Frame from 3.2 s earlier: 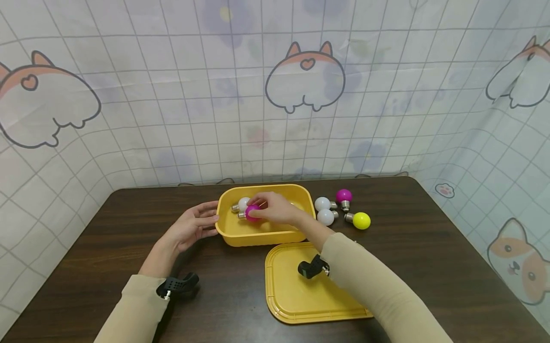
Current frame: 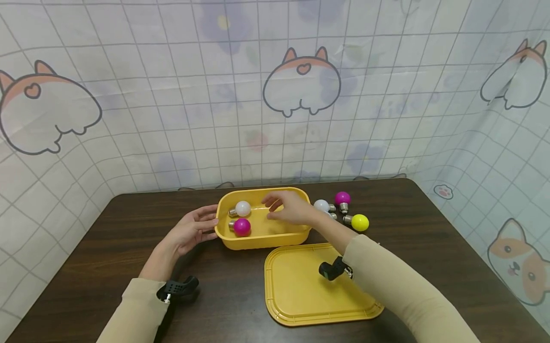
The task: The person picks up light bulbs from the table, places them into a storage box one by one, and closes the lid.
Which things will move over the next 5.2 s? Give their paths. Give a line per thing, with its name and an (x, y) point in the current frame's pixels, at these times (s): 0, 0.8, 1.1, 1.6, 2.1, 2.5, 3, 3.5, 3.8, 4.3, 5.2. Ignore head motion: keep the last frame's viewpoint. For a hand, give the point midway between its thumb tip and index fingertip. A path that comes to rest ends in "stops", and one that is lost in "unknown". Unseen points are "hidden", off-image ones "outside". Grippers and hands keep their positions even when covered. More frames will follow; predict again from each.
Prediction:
right hand: (265, 209) (281, 201) (286, 199) (295, 198) (306, 198) (313, 198) (321, 196) (329, 197) (334, 198) (342, 200) (356, 204)

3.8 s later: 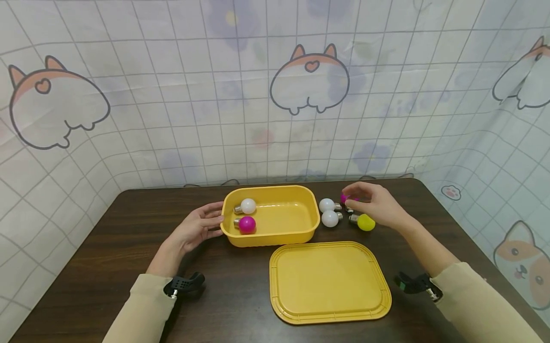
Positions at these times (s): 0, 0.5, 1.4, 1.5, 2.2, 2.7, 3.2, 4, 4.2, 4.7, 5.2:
yellow light bulb: (364, 222) (364, 222) (364, 222) (364, 222) (364, 222) (363, 221) (364, 221) (368, 218) (369, 217) (366, 211) (358, 205)
right hand: (340, 197) (349, 199) (363, 204) (364, 206) (358, 214) (356, 217) (356, 218) (361, 215) (362, 214) (359, 208) (352, 203)

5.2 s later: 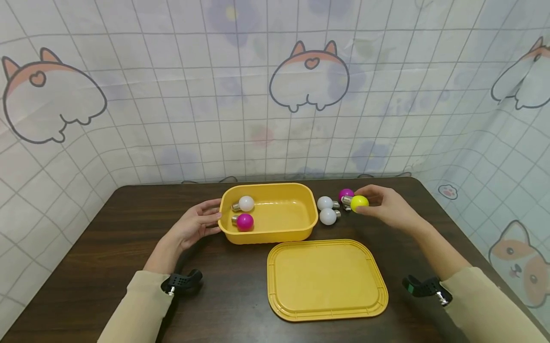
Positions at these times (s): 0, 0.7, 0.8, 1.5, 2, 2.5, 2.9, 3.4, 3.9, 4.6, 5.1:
yellow light bulb: (358, 203) (347, 196) (344, 196) (335, 195) (328, 195) (323, 194) (319, 192) (311, 193) (298, 193) (281, 196) (276, 200)
right hand: (351, 201) (340, 195) (339, 194) (329, 193) (323, 194) (319, 193) (315, 191) (307, 192) (294, 192) (279, 195) (272, 199)

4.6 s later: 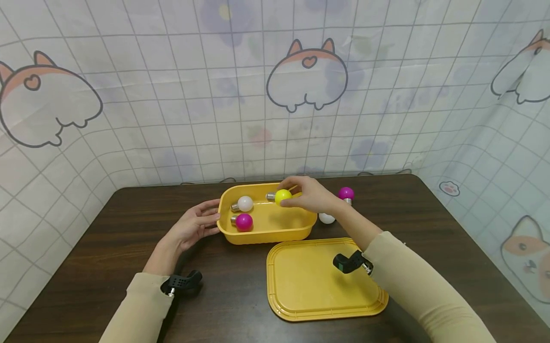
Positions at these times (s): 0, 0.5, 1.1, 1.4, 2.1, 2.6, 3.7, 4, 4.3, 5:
yellow light bulb: (281, 197) (275, 201) (269, 208) (267, 210) (262, 215) (259, 218) (248, 219) stops
right hand: (279, 197) (272, 200) (266, 207) (264, 209) (260, 213) (256, 216) (252, 217) (254, 214) (257, 210) (269, 210)

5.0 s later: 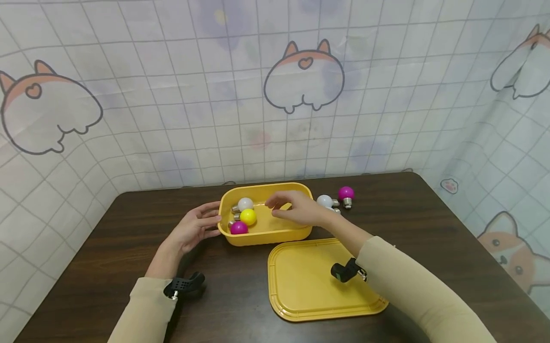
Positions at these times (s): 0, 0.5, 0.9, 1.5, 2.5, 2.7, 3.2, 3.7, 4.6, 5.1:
right hand: (269, 209) (288, 212) (299, 209) (316, 198) (340, 188) (343, 188) (347, 188) (350, 186) (343, 190) (342, 192)

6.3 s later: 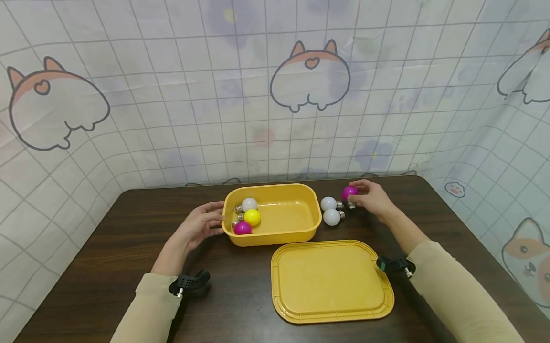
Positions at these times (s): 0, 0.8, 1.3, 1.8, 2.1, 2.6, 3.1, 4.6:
magenta light bulb: (350, 195) (349, 192) (346, 190) (341, 188) (337, 187) (328, 187) (321, 186) (294, 193)
right hand: (345, 190) (344, 187) (342, 185) (336, 183) (332, 184) (323, 184) (316, 183) (290, 190)

